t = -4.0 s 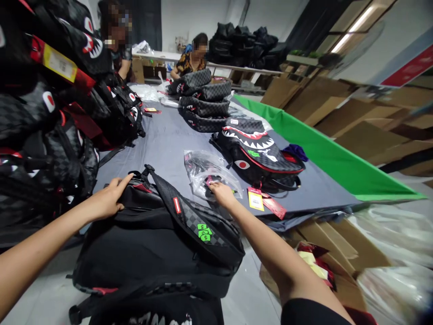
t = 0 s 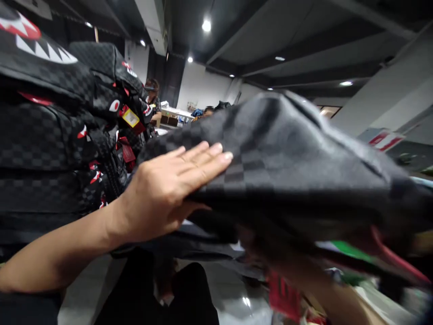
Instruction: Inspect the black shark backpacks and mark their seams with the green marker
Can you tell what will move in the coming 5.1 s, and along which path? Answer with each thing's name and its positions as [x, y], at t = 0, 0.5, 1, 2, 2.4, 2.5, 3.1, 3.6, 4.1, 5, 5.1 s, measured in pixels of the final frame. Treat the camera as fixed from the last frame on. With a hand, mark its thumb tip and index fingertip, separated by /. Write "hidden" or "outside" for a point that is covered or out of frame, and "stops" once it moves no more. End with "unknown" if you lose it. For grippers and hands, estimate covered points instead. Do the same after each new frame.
black checkered shark backpack: [284, 176] [182, 173] [187, 157] [182, 156] stops
black checkered shark backpack: [253, 199] [253, 199] [253, 199] [209, 221] [180, 234] [167, 241] [160, 235] [161, 231] stops
green marker: hidden [223, 244] hidden hidden [232, 269] [230, 255] [205, 229] [206, 234] [211, 223] [208, 220] [205, 221]
left hand: [199, 195]/[224, 161] [187, 187]/[199, 175] [187, 172]/[190, 162] unknown

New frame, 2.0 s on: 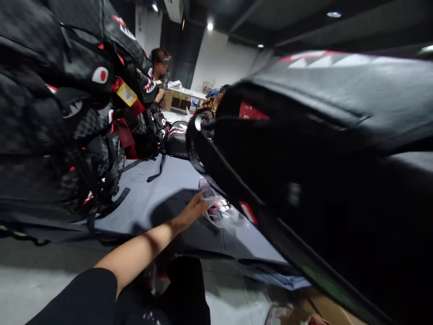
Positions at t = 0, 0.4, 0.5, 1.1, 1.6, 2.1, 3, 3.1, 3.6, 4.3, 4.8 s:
black checkered shark backpack: [212, 218] [176, 233] [162, 238] [156, 229] [159, 224] [160, 219] [158, 220] [158, 220] [157, 223] [161, 235] [178, 273]
green marker: hidden [232, 283] [231, 266] [205, 231] [206, 236] [212, 225] [209, 222] [206, 221] [206, 221] [203, 235] [194, 253]

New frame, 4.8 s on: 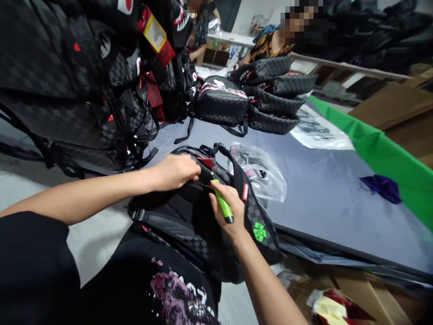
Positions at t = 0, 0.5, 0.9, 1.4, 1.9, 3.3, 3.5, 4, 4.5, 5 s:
black checkered shark backpack: [203, 217] [199, 210] [197, 209] [194, 208] [190, 202] [191, 200] [190, 201] [190, 200] [190, 200] [195, 200]
green marker: [222, 201] [217, 197] [217, 190] [213, 185] [208, 183] [205, 183] stops
left hand: [199, 178]/[200, 173] [198, 178]/[215, 149] [197, 179]/[218, 154] [196, 174]/[216, 151] [195, 170]/[215, 151] [196, 171]/[214, 152] [197, 172]/[214, 152] [196, 172]/[213, 152] [197, 171]/[213, 152] [187, 173]/[208, 144]
right hand: [214, 192]/[211, 180] [207, 194]/[208, 181] [208, 191]/[207, 184] [208, 186]/[203, 180] [203, 183]/[197, 178] [200, 182]/[198, 178] stops

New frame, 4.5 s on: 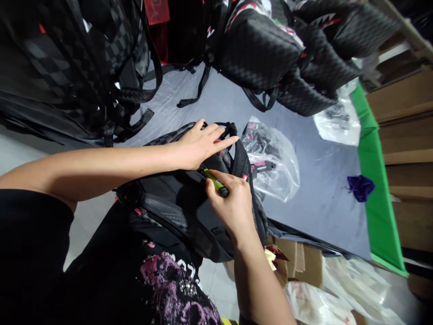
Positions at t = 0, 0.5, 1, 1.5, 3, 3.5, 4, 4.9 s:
black checkered shark backpack: [189, 197] [199, 205] [202, 205] [205, 202] [195, 199] [194, 198] [193, 198] [197, 195]
green marker: [214, 181] [215, 183] [200, 176] [199, 172] [201, 172] [199, 172] [200, 172] [202, 174]
left hand: [204, 159]/[235, 137] [191, 161]/[236, 126] [179, 158]/[215, 121] [179, 151]/[214, 124] stops
right hand: [208, 179]/[203, 171] [208, 180]/[202, 171] [195, 176]/[192, 165] [196, 174]/[190, 164] [199, 177]/[190, 166] [195, 176]/[188, 165] [197, 177]/[190, 165] [193, 173]/[187, 163]

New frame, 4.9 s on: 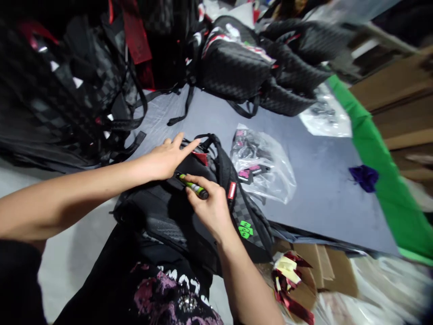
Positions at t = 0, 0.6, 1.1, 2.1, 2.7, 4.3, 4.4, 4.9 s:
black checkered shark backpack: [193, 208] [191, 209] [193, 207] [195, 221] [188, 231] [190, 218] [191, 215] [303, 291]
green marker: [194, 187] [261, 181] [266, 170] [284, 197] [225, 188] [219, 168] [250, 184] [279, 182]
black and pink card tag: hidden [252, 173] [255, 171] [247, 173] [202, 173] hidden hidden hidden
left hand: [171, 165]/[197, 140] [168, 163]/[193, 139] [168, 164]/[193, 139] [173, 168]/[193, 137] [167, 172]/[165, 160] [158, 176]/[150, 148] [160, 177]/[151, 149] [244, 300]/[343, 290]
right hand: [185, 187]/[178, 177] [263, 185]/[255, 173] [259, 170]/[256, 170] [266, 181]/[257, 180] [222, 178]/[207, 176] [190, 176]/[185, 178] [212, 183]/[205, 186] [262, 305]/[257, 287]

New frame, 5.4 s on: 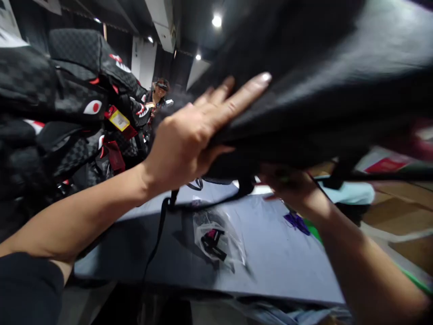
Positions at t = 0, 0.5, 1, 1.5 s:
black checkered shark backpack: [298, 95] [178, 150] [186, 145] [186, 145]
green marker: [234, 242] [250, 238] [232, 240] [203, 242]
clear plastic bag of tags: [218, 240] [218, 240] [215, 225] [211, 229]
left hand: [244, 150]/[256, 98] [194, 160]/[193, 155] [201, 224]/[205, 225] [192, 225]/[193, 225]

